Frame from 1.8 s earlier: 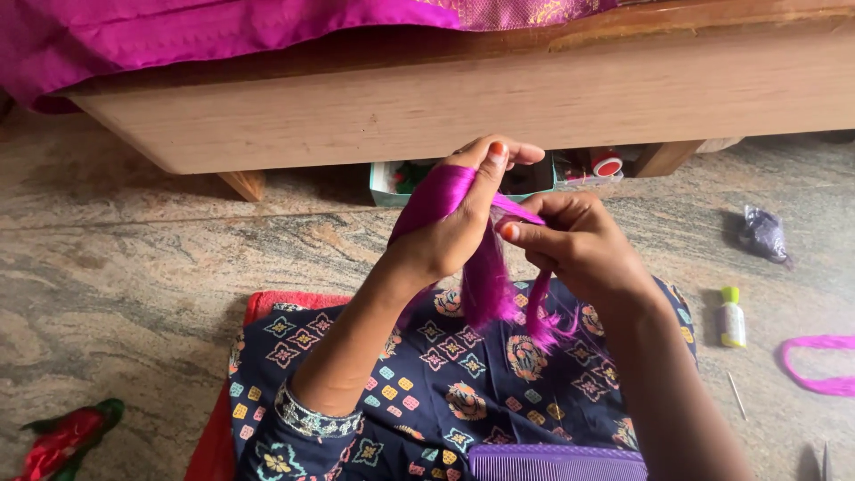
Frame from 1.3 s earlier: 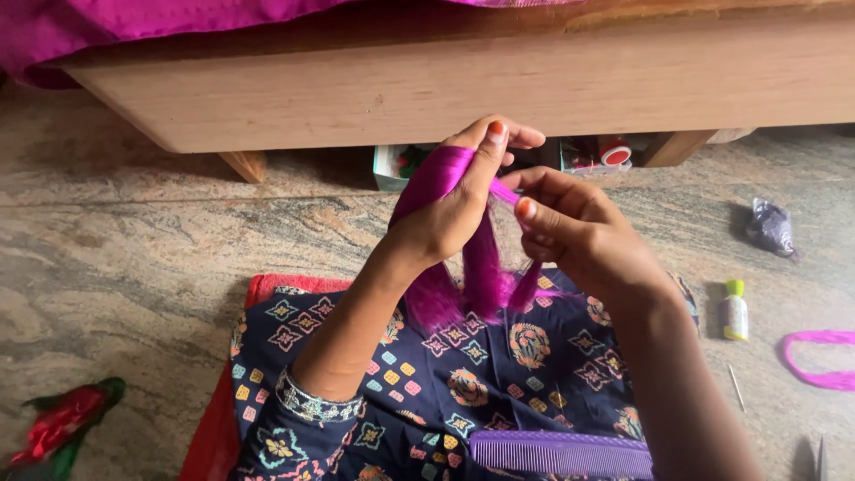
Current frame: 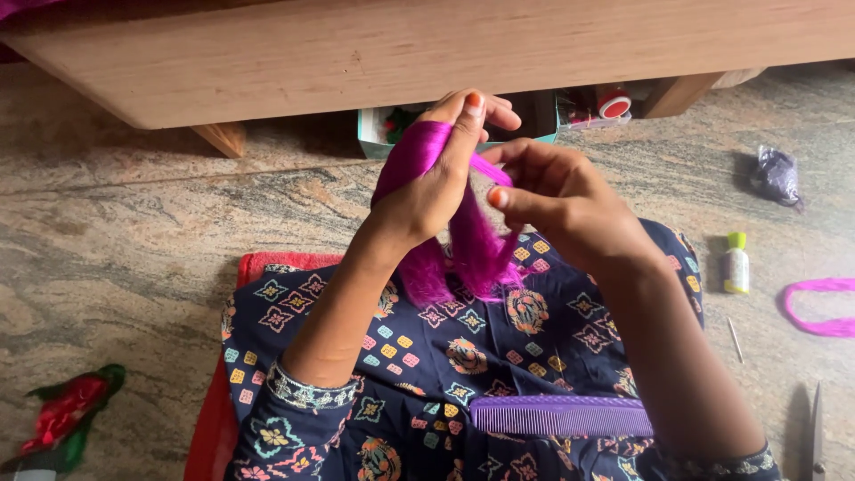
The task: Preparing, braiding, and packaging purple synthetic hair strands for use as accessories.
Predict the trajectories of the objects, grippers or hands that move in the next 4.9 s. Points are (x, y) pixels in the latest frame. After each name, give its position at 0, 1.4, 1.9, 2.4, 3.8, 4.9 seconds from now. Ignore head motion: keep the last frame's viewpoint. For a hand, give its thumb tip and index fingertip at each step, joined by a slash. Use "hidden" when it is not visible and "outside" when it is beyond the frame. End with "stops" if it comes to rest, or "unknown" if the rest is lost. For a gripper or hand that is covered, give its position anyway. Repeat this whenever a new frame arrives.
thick magenta hair bundle: (419, 151) (408, 148) (367, 133) (432, 193) (421, 216) (446, 249)
thin magenta hair strand: (497, 176) (489, 174) (486, 203) (505, 244) (498, 249) (546, 250)
left hand: (469, 95)/(508, 121) (446, 87)/(484, 115) (409, 54)/(455, 91) (511, 144)/(513, 137) (455, 146)/(462, 150) (478, 201)/(493, 247)
right hand: (492, 188)/(482, 170) (496, 195)/(486, 194) (544, 299)/(531, 296) (509, 197)/(500, 178) (478, 227)/(463, 211) (541, 240)/(531, 256)

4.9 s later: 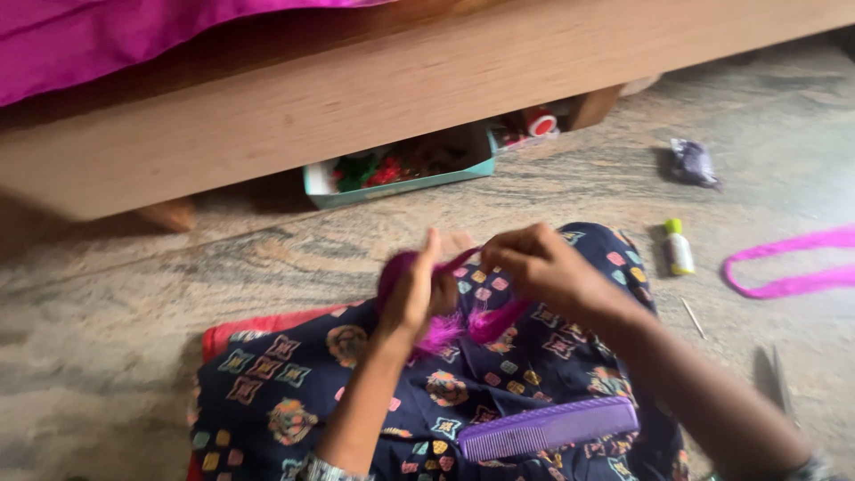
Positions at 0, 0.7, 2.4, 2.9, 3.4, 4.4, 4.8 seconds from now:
thick magenta hair bundle: (401, 281) (468, 328) hidden (387, 297) (412, 297) (302, 414) (336, 388)
thin magenta hair strand: (484, 267) (713, 267) (819, 346) (800, 335) stops
left hand: (423, 230)/(446, 270) (420, 273)/(442, 268) unknown
right hand: (488, 257)/(482, 273) outside (789, 340)/(784, 342) (732, 281)/(741, 278) (434, 341)/(410, 304) (397, 352)/(412, 366) (419, 329)/(429, 342)

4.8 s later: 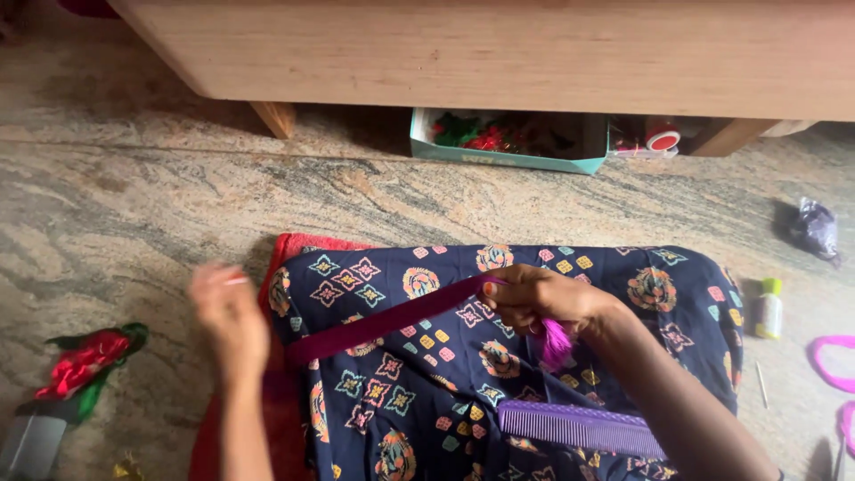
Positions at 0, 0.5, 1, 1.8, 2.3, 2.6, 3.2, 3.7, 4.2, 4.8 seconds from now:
thick magenta hair bundle: (394, 317) (398, 309) (471, 321) (449, 321) (449, 352) (434, 348) (409, 347) (381, 349) (228, 379) (104, 475)
left hand: (234, 289)/(217, 278) (385, 260)/(422, 279) (479, 327)/(492, 354) (455, 293)/(485, 313) (467, 340)/(455, 360) (442, 317)/(443, 347) (407, 276)/(438, 304) (368, 292)/(383, 320) (130, 345)/(184, 335) (50, 363)/(41, 368)
right hand: (487, 290)/(492, 305) (490, 326)/(484, 326) (496, 307)/(492, 307) (507, 316)/(488, 308) (488, 378)/(471, 376) (462, 371)/(449, 358) (489, 329)/(490, 319) (507, 310)/(505, 317) (550, 333)/(552, 330) (562, 336)/(561, 328)

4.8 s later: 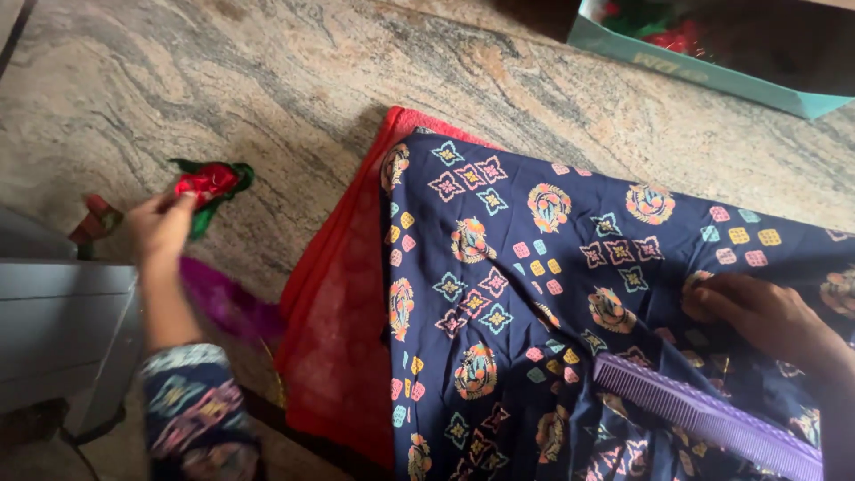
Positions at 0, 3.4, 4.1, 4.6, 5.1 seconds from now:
left hand: (190, 197)/(183, 198) (500, 194)/(507, 186) (517, 222)/(529, 214) unknown
right hand: (703, 296)/(702, 286) outside outside outside outside

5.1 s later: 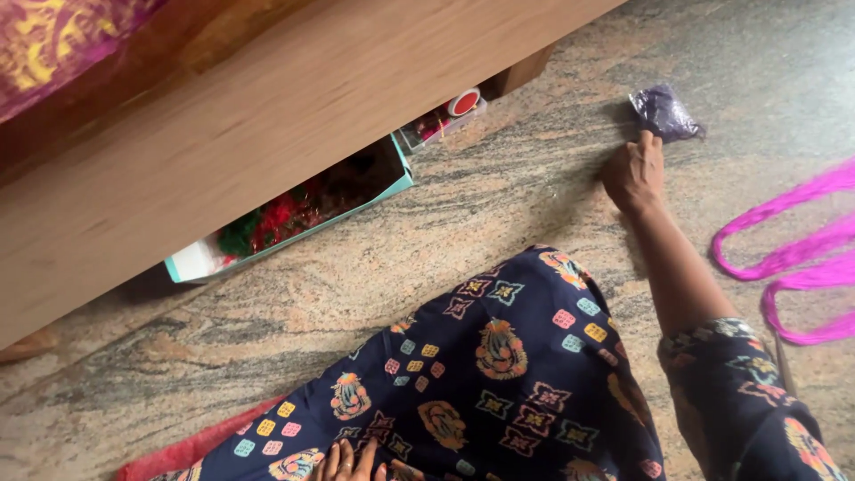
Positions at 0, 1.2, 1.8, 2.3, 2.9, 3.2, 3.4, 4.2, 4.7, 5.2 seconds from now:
small plastic packet of purple beads: (665, 114) (335, 461) (331, 454) (348, 456) (352, 450) (355, 441) (354, 445) (323, 459) (331, 456) (332, 460)
metal needle: (669, 300) (669, 300) (669, 300) (669, 300) (664, 269) hidden hidden hidden hidden hidden
left hand: (375, 480)/(368, 452) (349, 443)/(328, 404) (337, 426)/(316, 399) (343, 426)/(327, 404) (342, 423)/(326, 400) (350, 422)/(332, 400) (345, 420)/(326, 401) (317, 430)/(314, 403) (317, 431)/(315, 407) (324, 431)/(320, 411)
right hand: (614, 161)/(619, 164) (354, 455)/(333, 441) (351, 445)/(345, 435) (675, 285)/(682, 277) (671, 279)/(680, 279) (530, 259)/(527, 247) (363, 412)/(356, 401) (345, 455)/(335, 446) (350, 456)/(348, 445) (356, 462)/(353, 447)

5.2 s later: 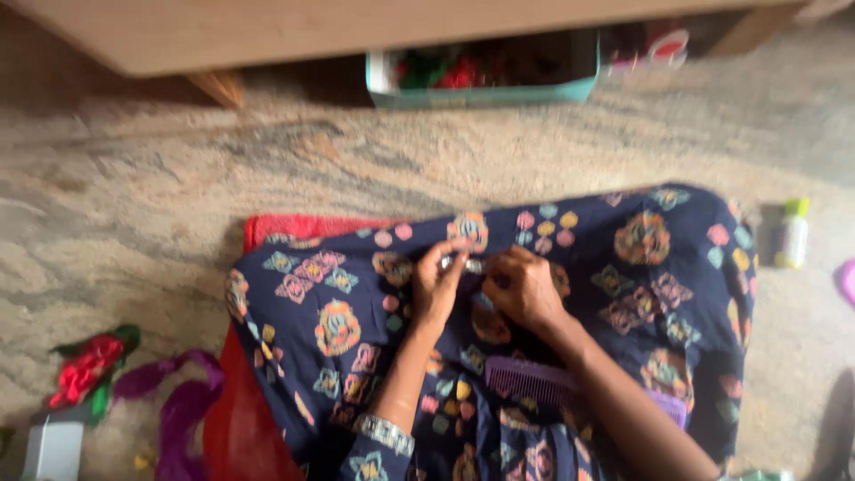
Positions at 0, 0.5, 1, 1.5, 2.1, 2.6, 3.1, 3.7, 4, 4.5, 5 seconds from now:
small plastic packet of purple beads: (469, 274) (463, 277) (473, 269) (469, 266) (479, 266) (483, 239) (481, 238) (479, 239) (480, 234) (485, 223) (501, 214)
metal needle: hidden (476, 277) (496, 255) (479, 261) (493, 251) (491, 247) (488, 238) (490, 236) (492, 234) stops
left hand: (464, 256)/(465, 242) (464, 267)/(463, 253) (481, 270)/(474, 249) (479, 265)/(470, 241) (490, 270)/(474, 223) (475, 230)/(479, 226) (468, 220)/(478, 224) (461, 220)/(470, 223) (472, 229)/(479, 230) (475, 228)/(451, 186) (481, 221)/(455, 185)
right hand: (489, 280)/(491, 270) (489, 277)/(490, 269) (503, 258)/(503, 255) (493, 260)/(494, 256) (501, 256)/(503, 255) (506, 235)/(504, 217) (502, 246)/(506, 246) (495, 238)/(502, 235) (497, 233)/(502, 230) (503, 238)/(505, 237) (510, 231)/(516, 231)

